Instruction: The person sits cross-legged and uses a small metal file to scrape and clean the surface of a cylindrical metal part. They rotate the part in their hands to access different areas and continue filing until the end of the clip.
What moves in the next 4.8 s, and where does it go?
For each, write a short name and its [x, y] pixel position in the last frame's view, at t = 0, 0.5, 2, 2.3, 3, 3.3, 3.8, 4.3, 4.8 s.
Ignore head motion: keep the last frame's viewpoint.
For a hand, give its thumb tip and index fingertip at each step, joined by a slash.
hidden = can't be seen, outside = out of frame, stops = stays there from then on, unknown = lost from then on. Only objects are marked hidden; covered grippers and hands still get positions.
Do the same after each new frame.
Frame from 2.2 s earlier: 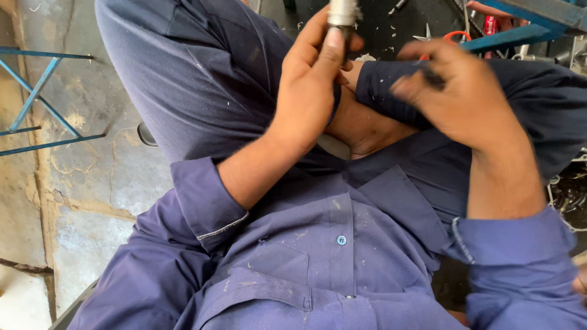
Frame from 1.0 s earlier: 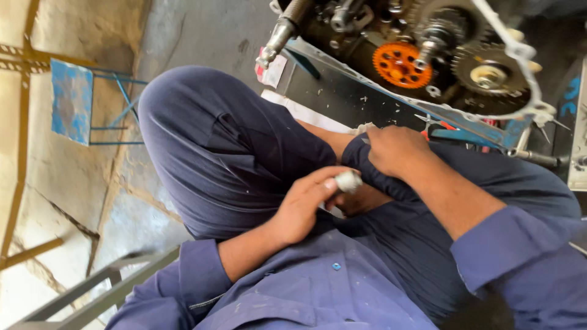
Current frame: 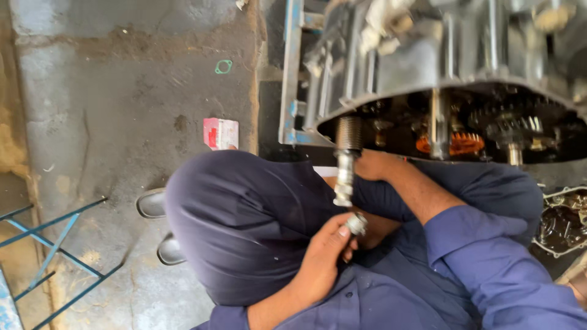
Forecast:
black and silver cylindrical metal part: [354, 228] [347, 228] [369, 188] [368, 187] [359, 171] [362, 175] [368, 180] [370, 183] [360, 176]
small flat metal file blade: hidden hidden hidden hidden [426, 179] [424, 183] [425, 177] [426, 171] [415, 166]
left hand: [344, 227]/[358, 220] [345, 231]/[356, 213] [381, 209]/[364, 173] [379, 208]/[360, 171] [362, 186]/[361, 157] [366, 189]/[358, 158] [368, 192]/[363, 164] [360, 185]/[379, 168] [361, 189]/[363, 169]
right hand: [342, 162]/[338, 162] [344, 152]/[336, 144] [387, 192]/[391, 180] [387, 184]/[387, 177] [393, 171]/[393, 161] [377, 177]/[376, 170] [377, 176]/[381, 181] [393, 168]/[392, 174] [410, 166]/[401, 151]

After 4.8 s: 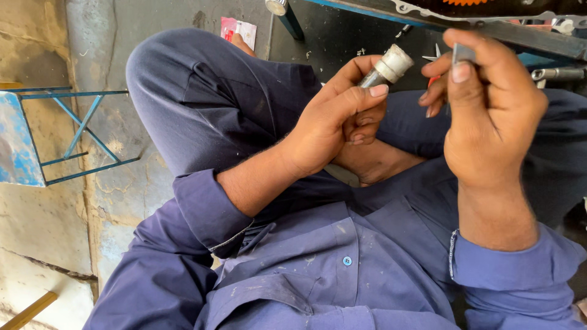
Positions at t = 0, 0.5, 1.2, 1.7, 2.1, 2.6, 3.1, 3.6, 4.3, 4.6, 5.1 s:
black and silver cylindrical metal part: [384, 72] [390, 81] [399, 93] [403, 101] [408, 100] [407, 104] [408, 101] [431, 153] [359, 148] [370, 159] [370, 162]
small flat metal file blade: [461, 60] [442, 76] [441, 83] [437, 91] [448, 87] [438, 90] [449, 87] [444, 108] [438, 131] [418, 152] [414, 151]
left hand: [380, 86]/[392, 69] [368, 70]/[413, 93] [375, 78]/[424, 114] [381, 91]/[406, 121] [378, 89]/[425, 119] [385, 101]/[412, 132] [380, 98]/[420, 119] [428, 166]/[423, 161] [359, 138]/[364, 172] [376, 172]/[384, 163] [363, 157]/[380, 181]
right hand: [453, 58]/[447, 40] [452, 85]/[448, 75] [445, 88]/[449, 74] [441, 96]/[443, 79] [453, 93]/[458, 78] [445, 91]/[442, 85] [458, 95]/[453, 82] [503, 92]/[498, 86] [417, 134]/[416, 117] [393, 155]/[392, 150] [389, 154]/[382, 150]

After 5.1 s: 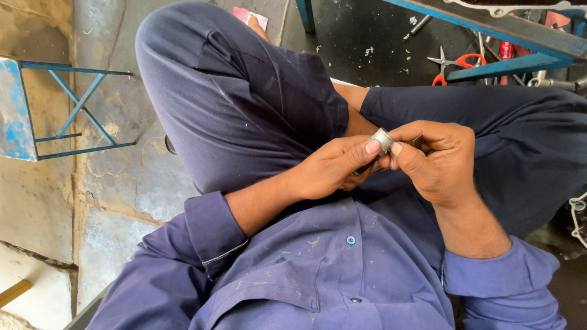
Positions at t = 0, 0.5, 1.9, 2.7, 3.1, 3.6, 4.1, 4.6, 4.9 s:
black and silver cylindrical metal part: [375, 148] [399, 104] [381, 107] [383, 111] [383, 112] [398, 103] [390, 111] stops
small flat metal file blade: [416, 140] [464, 72] [401, 110] [403, 112] [403, 112] [423, 106] [415, 114] [413, 117] [406, 120]
left hand: [369, 143]/[382, 168] [395, 115]/[402, 121] [382, 121]/[389, 112] [390, 132]/[384, 86] [391, 132]/[383, 85] [384, 111]/[404, 97] [394, 133]/[391, 88] [389, 135]/[388, 92] [392, 137]/[392, 93]
right hand: [393, 143]/[387, 139] [448, 79]/[437, 66] [406, 110]/[410, 100] [405, 113]/[413, 104] [407, 112]/[413, 105] [428, 103]/[432, 97] [418, 114]/[425, 107] [416, 116]/[421, 106] [411, 119]/[420, 114]

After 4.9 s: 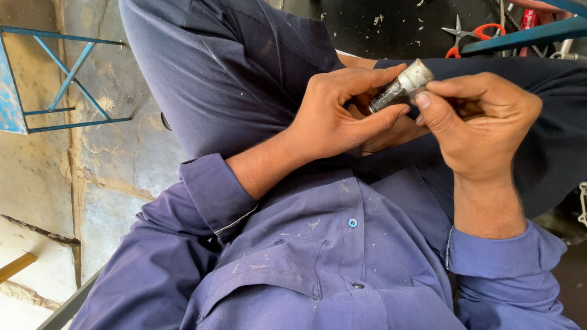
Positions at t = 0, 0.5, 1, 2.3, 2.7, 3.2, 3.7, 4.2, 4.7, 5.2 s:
black and silver cylindrical metal part: [402, 87] [398, 86] [403, 80] [405, 73] [403, 73] [402, 75] [398, 77] [404, 73] stops
small flat metal file blade: [417, 93] [431, 73] hidden hidden hidden hidden hidden hidden hidden hidden
left hand: [400, 112]/[404, 62] [402, 109]/[392, 72] [404, 114]/[402, 75] [400, 100]/[406, 64] [399, 100]/[402, 65] [400, 100]/[396, 66] [404, 102]/[392, 70] [396, 101]/[396, 72] [400, 98]/[390, 70] [396, 94]/[388, 66]
right hand: [423, 92]/[432, 86] [429, 73]/[428, 61] [404, 80]/[413, 60] [427, 70]/[423, 71] [422, 73]/[420, 72] [422, 73]/[419, 72] [421, 75]/[414, 77] [425, 73]/[419, 73] [428, 69]/[418, 71] [402, 85]/[409, 70]

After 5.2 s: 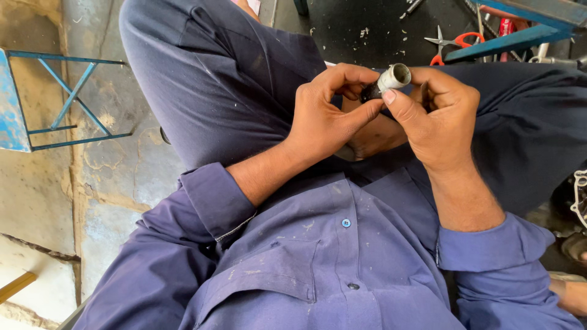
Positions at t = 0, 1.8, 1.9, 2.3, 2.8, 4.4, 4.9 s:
black and silver cylindrical metal part: [387, 82] hidden hidden [406, 30] outside outside outside
small flat metal file blade: hidden [430, 14] [429, 13] [435, 66] hidden hidden hidden
right hand: [387, 94]/[392, 80] [402, 18]/[410, 1] [405, 17]/[411, 0] [414, 70]/[398, 55] outside outside outside

